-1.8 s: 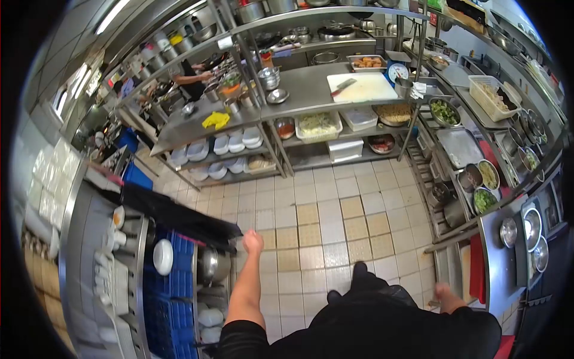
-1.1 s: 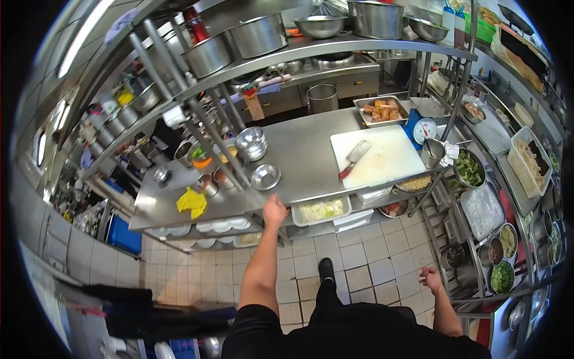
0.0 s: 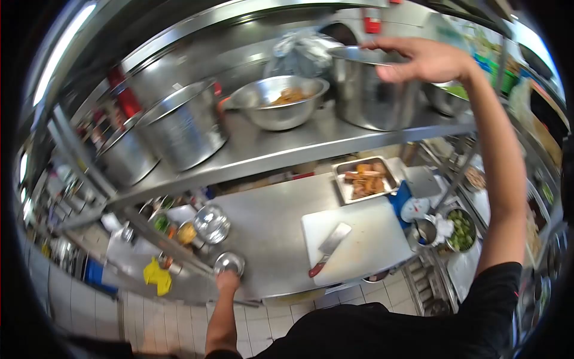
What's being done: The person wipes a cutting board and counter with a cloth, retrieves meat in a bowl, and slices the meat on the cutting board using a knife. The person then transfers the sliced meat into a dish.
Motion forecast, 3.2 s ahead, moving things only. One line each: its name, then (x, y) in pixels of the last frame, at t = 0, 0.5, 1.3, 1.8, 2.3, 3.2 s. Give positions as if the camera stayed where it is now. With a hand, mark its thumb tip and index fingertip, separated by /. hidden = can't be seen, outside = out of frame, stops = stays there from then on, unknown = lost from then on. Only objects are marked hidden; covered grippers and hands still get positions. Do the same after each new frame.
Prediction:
small steel bowl: (229, 264) (229, 266) (289, 247) (317, 258) (229, 306) (134, 258)
large steel pot: (375, 88) (372, 89) (356, 104) (356, 104) hidden hidden
handful of brown food pieces: hidden hidden hidden (324, 258) (237, 306) hidden
left hand: (238, 277)/(234, 278) (239, 274)/(237, 275) (287, 269)/(287, 265) (311, 286)/(313, 279) (235, 328)/(233, 324) (138, 265)/(137, 266)
right hand: (382, 76)/(371, 50) (386, 95)/(392, 89) (366, 134)/(359, 128) (319, 241)/(299, 233) (217, 289)/(209, 281) (192, 294)/(193, 290)

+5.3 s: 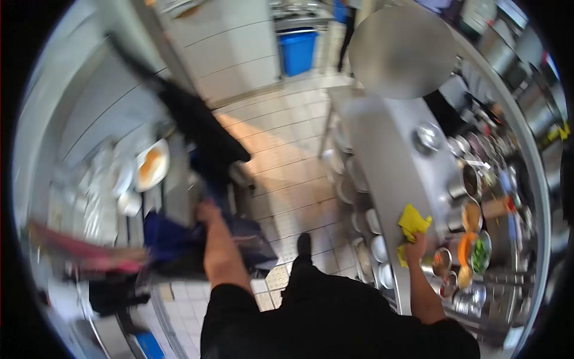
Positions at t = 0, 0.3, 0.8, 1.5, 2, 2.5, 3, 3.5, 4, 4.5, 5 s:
yellow cloth: (413, 226) (412, 228) (409, 233) (409, 233) (409, 233) (409, 233) (409, 232) (340, 114) (370, 127) (372, 156) (399, 281)
small steel bowl: (428, 137) (428, 137) (428, 136) (424, 247) outside (476, 301) stops
large steel bowl with strainer: hidden (194, 193) (266, 188) (415, 161) (442, 167) stops
left hand: (208, 203)/(202, 202) (205, 203)/(203, 209) (259, 219)/(255, 216) (391, 157)/(392, 157) (405, 189)/(399, 199) (383, 212)/(379, 219) (413, 263)/(423, 250) (347, 121)/(350, 114) (378, 135)/(380, 123) (376, 163)/(382, 158) (415, 297)/(427, 287)
right hand: (411, 243)/(413, 234) (412, 231)/(420, 220) (428, 152)/(432, 146) (414, 262)/(417, 261) outside (475, 330)/(478, 333) (426, 322)/(427, 322) (414, 314)/(412, 314) (400, 268)/(404, 267) (401, 275)/(405, 273) (409, 296)/(417, 289)

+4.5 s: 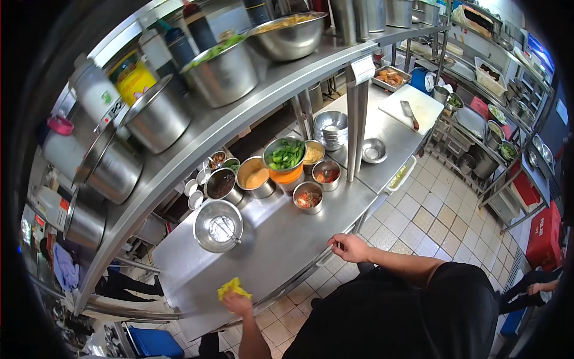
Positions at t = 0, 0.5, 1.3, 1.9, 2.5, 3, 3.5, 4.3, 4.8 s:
yellow cloth: (233, 289) (340, 233) (317, 238) (289, 241) (372, 208) (390, 145) (383, 131) (413, 104) (460, 121)
left hand: (239, 292)/(231, 286) (349, 222)/(336, 213) (335, 238)/(328, 224) (290, 250)/(283, 239) (357, 225)/(356, 210) (402, 189)/(398, 185) (382, 217)/(375, 219) (398, 226)/(395, 226) (411, 193)/(405, 198)
right hand: (334, 249)/(331, 244) (350, 223)/(341, 217) (312, 214)/(307, 228) (291, 227)/(287, 242) (370, 187)/(368, 194) (392, 147)/(387, 140) (384, 127)/(383, 123) (416, 105)/(412, 101) (453, 113)/(454, 116)

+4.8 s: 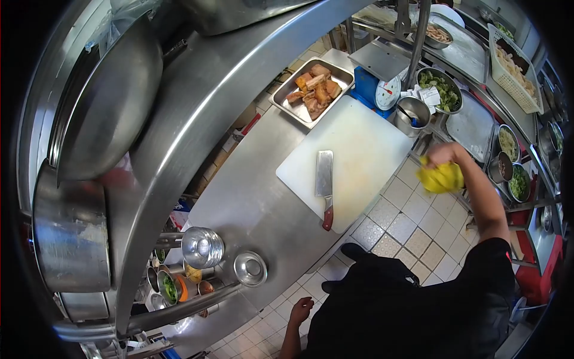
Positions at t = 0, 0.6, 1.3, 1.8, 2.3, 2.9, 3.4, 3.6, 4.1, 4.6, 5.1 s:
yellow cloth: (440, 176) (430, 169) (276, 223) (266, 214) (311, 199) (294, 227) (278, 233) (271, 234) (247, 269) (255, 269) (243, 307)
small steel bowl: (250, 268) (250, 268) (250, 268) (250, 268) (250, 268) (250, 268) (250, 268) (253, 276) (304, 331) (300, 346) (296, 357)
left hand: (312, 300)/(310, 297) (318, 298)/(314, 293) (313, 323)/(314, 322) (352, 343)/(353, 341) outside (293, 348)/(295, 346) (253, 282)/(260, 282) (257, 283)/(258, 283) (313, 336)/(311, 335) (312, 349)/(310, 348) (311, 358)/(307, 357)
right hand: (427, 170)/(430, 167) (411, 178)/(412, 173) (280, 246)/(266, 225) (254, 226)/(249, 226) (307, 215)/(302, 206) (284, 241)/(295, 220) (272, 246)/(267, 222) (264, 248)/(255, 225) (238, 278)/(226, 267) (241, 274)/(234, 273) (251, 322)/(234, 314)

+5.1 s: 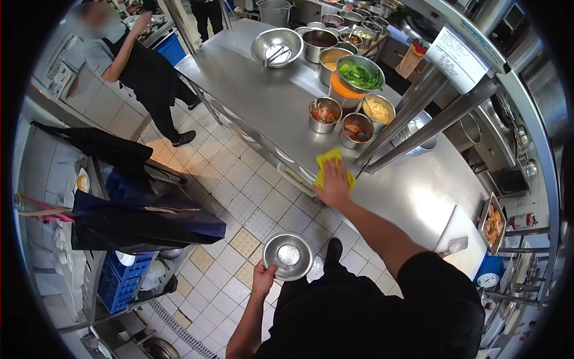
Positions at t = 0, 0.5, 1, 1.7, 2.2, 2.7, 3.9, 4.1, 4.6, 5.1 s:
yellow cloth: (333, 171) (313, 203) (442, 192) (414, 183) (417, 220) stops
small steel bowl: (288, 256) (281, 260) (359, 238) (382, 206) (399, 176) stops
left hand: (276, 267)/(276, 263) (268, 268)/(266, 266) (333, 249)/(335, 242) (368, 214)/(365, 211) (345, 201)/(347, 204) (207, 253)/(210, 256) (302, 173)/(305, 169) (300, 172)/(304, 168) (303, 171)/(304, 168) (268, 215)/(269, 210)
right hand: (318, 183)/(328, 161) (326, 199)/(325, 189) (440, 186)/(450, 185) (413, 194)/(411, 188) (409, 229)/(412, 216) (318, 208)/(319, 204) (397, 308)/(394, 303) (394, 301)/(393, 298) (387, 295)/(385, 296) (413, 242)/(429, 226)

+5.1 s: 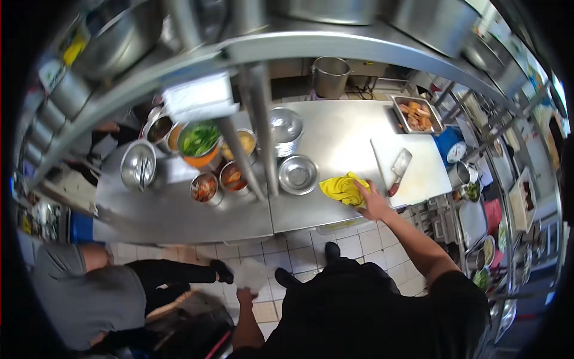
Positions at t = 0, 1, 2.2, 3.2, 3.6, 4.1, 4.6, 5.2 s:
yellow cloth: (345, 189) (377, 212) (432, 164) hidden hidden hidden hidden hidden
white square dish: (251, 275) (367, 156) (365, 181) hidden hidden hidden hidden hidden
long beige towel: hidden hidden (58, 194) (58, 194) (58, 194) (60, 161) (67, 167) (62, 166)
left hand: (248, 286)/(246, 282) (340, 181)/(331, 175) (269, 329)/(271, 328) (196, 326)/(197, 331) (164, 315)/(172, 318) (104, 286)/(111, 290) (112, 308)/(116, 317) (86, 267)/(83, 270)
right hand: (358, 208)/(358, 185) (372, 216)/(360, 214) (295, 247)/(284, 240) (135, 248)/(135, 245) (67, 231)/(59, 214) (50, 177)/(53, 162) (55, 167)/(56, 161) (49, 168)/(52, 164)

